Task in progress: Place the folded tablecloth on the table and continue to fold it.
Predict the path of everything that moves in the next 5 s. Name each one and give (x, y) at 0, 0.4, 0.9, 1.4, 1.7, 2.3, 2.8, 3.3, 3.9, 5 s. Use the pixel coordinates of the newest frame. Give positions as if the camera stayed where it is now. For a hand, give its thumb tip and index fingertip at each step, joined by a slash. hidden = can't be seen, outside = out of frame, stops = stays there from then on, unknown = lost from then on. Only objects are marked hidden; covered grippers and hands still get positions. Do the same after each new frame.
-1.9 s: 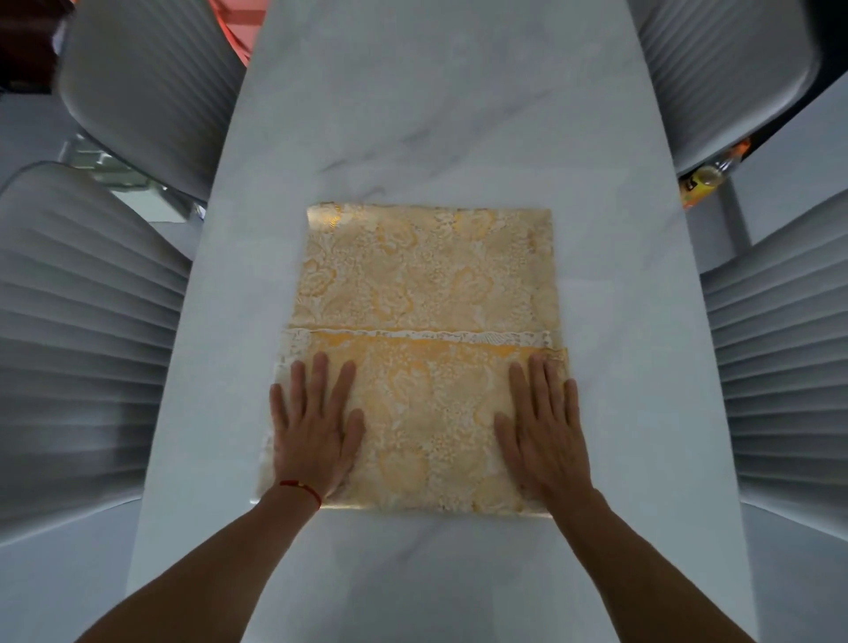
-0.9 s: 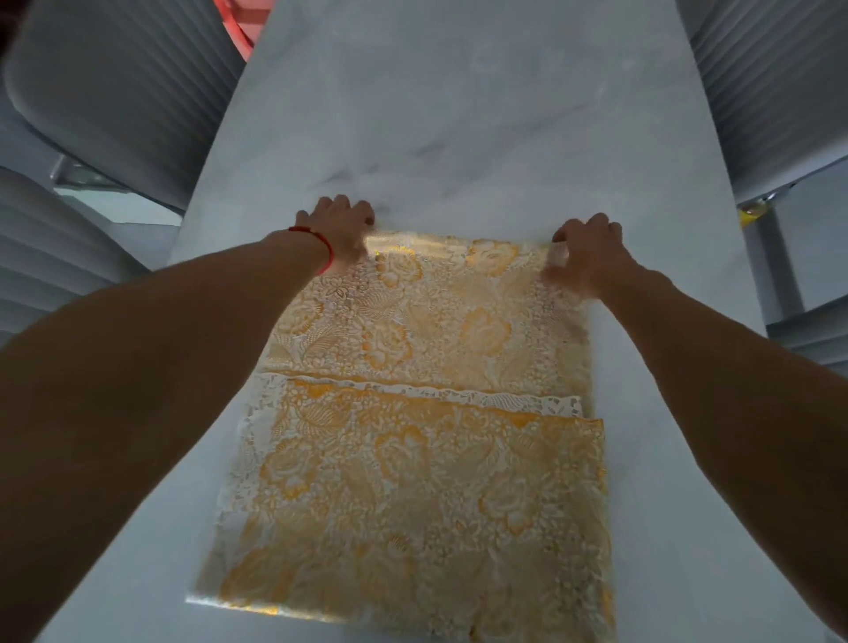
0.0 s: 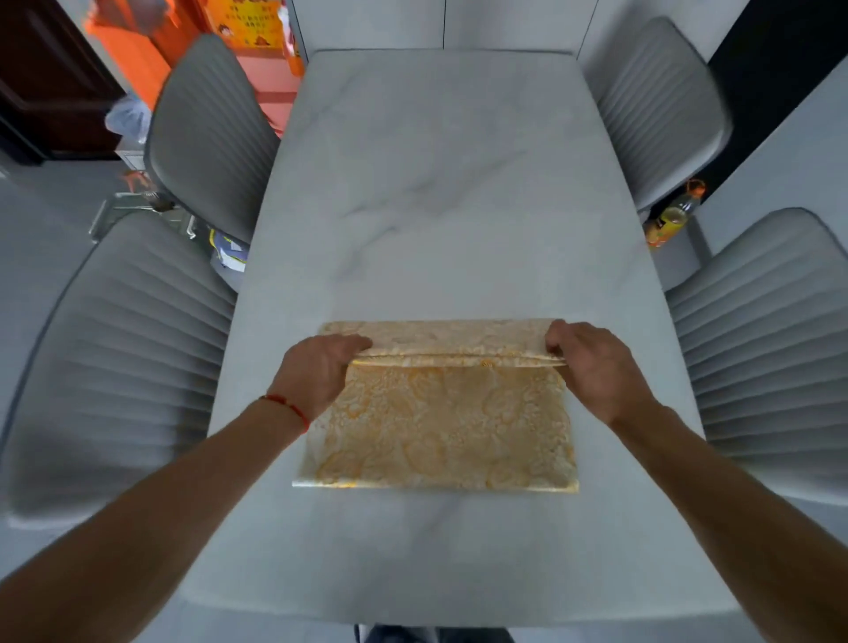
gold floral lace tablecloth: (440, 404) (437, 416) (437, 417) (440, 416) (440, 416) (440, 416) (446, 419) (459, 359) (282, 399) (455, 600)
left hand: (335, 360)/(367, 341) (321, 484)/(365, 444) (346, 484)/(362, 439) (434, 409)/(425, 370) (444, 395)/(434, 356) (386, 392)/(368, 355) (435, 366)/(434, 348) (394, 332)/(407, 318) (211, 334)/(251, 308) (171, 316)/(88, 437)
right hand: (573, 367)/(563, 353) (562, 481)/(548, 470) (551, 483)/(546, 468) (472, 405)/(477, 364) (476, 391)/(485, 351) (508, 390)/(530, 349) (535, 450)/(576, 419) (608, 304)/(581, 305) (380, 357)/(406, 271) (672, 291)/(669, 249)

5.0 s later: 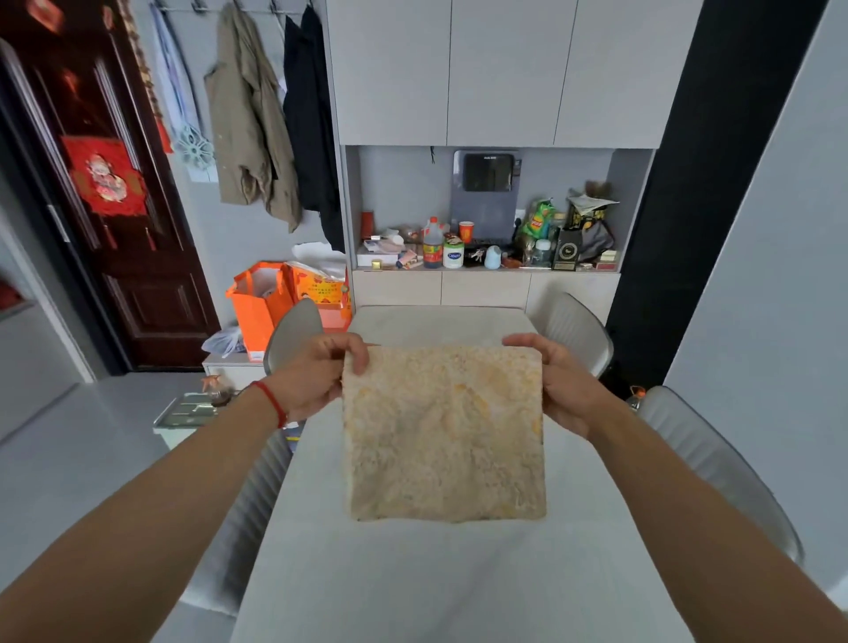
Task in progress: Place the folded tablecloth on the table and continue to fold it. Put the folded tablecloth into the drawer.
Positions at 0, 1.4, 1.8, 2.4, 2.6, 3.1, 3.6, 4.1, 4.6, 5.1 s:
gold floral lace tablecloth: (445, 431) (432, 431) (436, 433) (436, 488) (408, 496) outside hidden hidden hidden hidden
left hand: (357, 373)/(362, 377) (377, 430)/(382, 414) (373, 444)/(381, 417) (352, 469)/(373, 452) (324, 479)/(336, 480) outside unknown
right hand: (510, 367)/(497, 349) (484, 431)/(484, 386) (499, 428)/(491, 390) (495, 442)/(476, 451) (462, 477)/(456, 448) (139, 588)/(178, 569) outside unknown

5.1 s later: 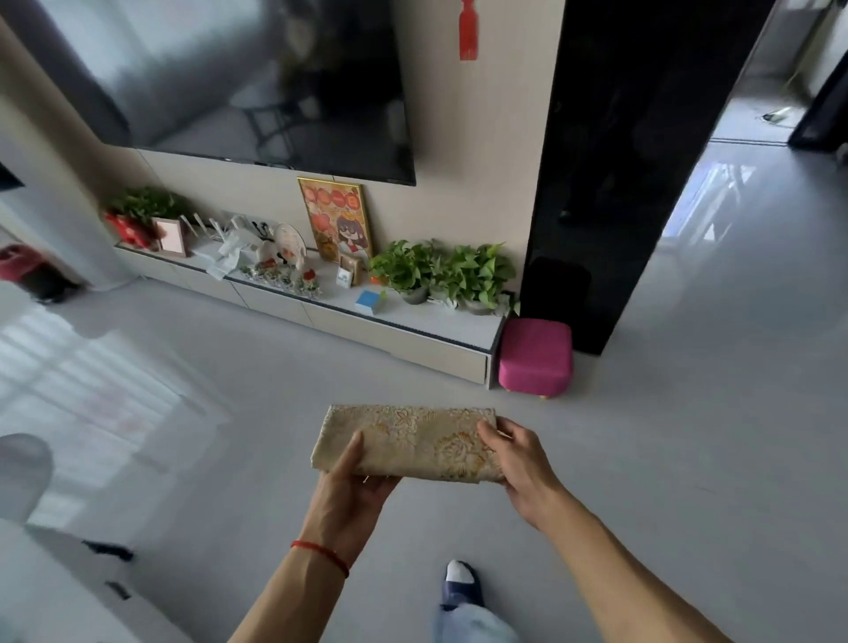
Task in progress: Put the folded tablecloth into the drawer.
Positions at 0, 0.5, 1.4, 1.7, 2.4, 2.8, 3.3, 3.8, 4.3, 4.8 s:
gold floral lace tablecloth: (408, 443) (374, 298) (435, 324) (443, 326) (438, 328) (438, 328) (438, 328) (438, 328) (438, 328) (431, 333)
grey cabinet drawer: (432, 355) (432, 355) (432, 355) (432, 355) (442, 356) (439, 358) (425, 363) (416, 373) stops
left hand: (370, 438)/(378, 430) (355, 298)/(361, 297) (414, 323)/(414, 329) (424, 325)/(413, 322) (404, 356)/(392, 346) (396, 357)/(390, 345) (411, 352)/(411, 353) (409, 370)/(410, 374) (416, 318)/(413, 314) (411, 328)/(413, 327)
right hand: (479, 426)/(467, 426) (420, 298)/(417, 301) (458, 329)/(459, 330) (469, 329)/(482, 327) (470, 375)/(483, 378) (471, 384)/(482, 384) (444, 368)/(451, 363) (422, 383)/(432, 387) (457, 331)/(464, 329) (458, 340)/(457, 342)

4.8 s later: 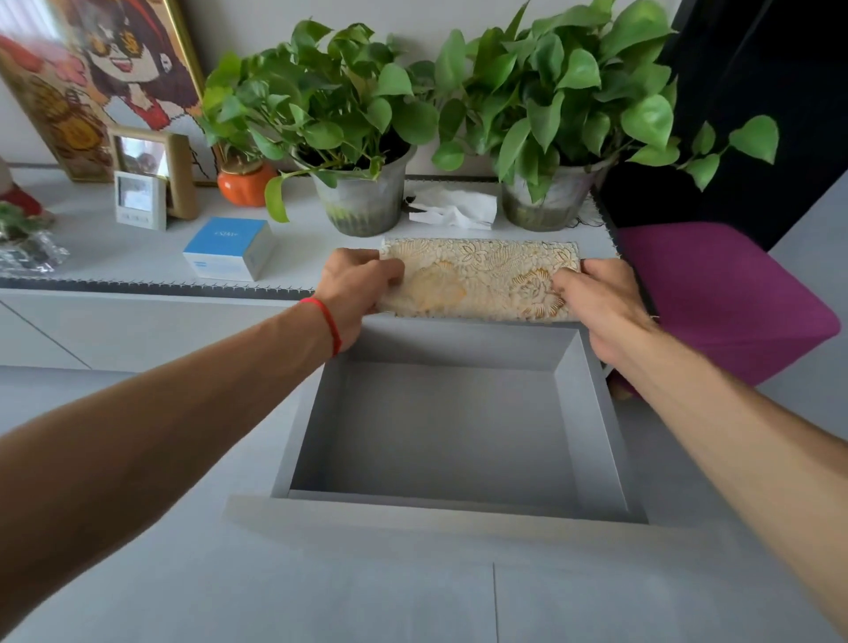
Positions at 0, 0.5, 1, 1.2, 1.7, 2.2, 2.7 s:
gold floral lace tablecloth: (478, 280) (459, 414) (452, 419) (457, 419) (457, 419) (457, 419) hidden
grey cabinet drawer: (461, 444) (461, 444) (461, 444) (461, 444) (460, 458) (466, 392) (470, 354)
left hand: (402, 281)/(401, 278) (389, 415)/(390, 408) (415, 426)/(429, 408) (443, 477)/(452, 427) (434, 504)/(465, 405) (428, 368)/(415, 315) (421, 326)/(411, 272)
right hand: (555, 289)/(552, 297) (518, 413)/(521, 402) (506, 434)/(487, 399) (464, 464)/(459, 411) (497, 516)/(482, 406) (498, 385)/(514, 304) (508, 341)/(534, 282)

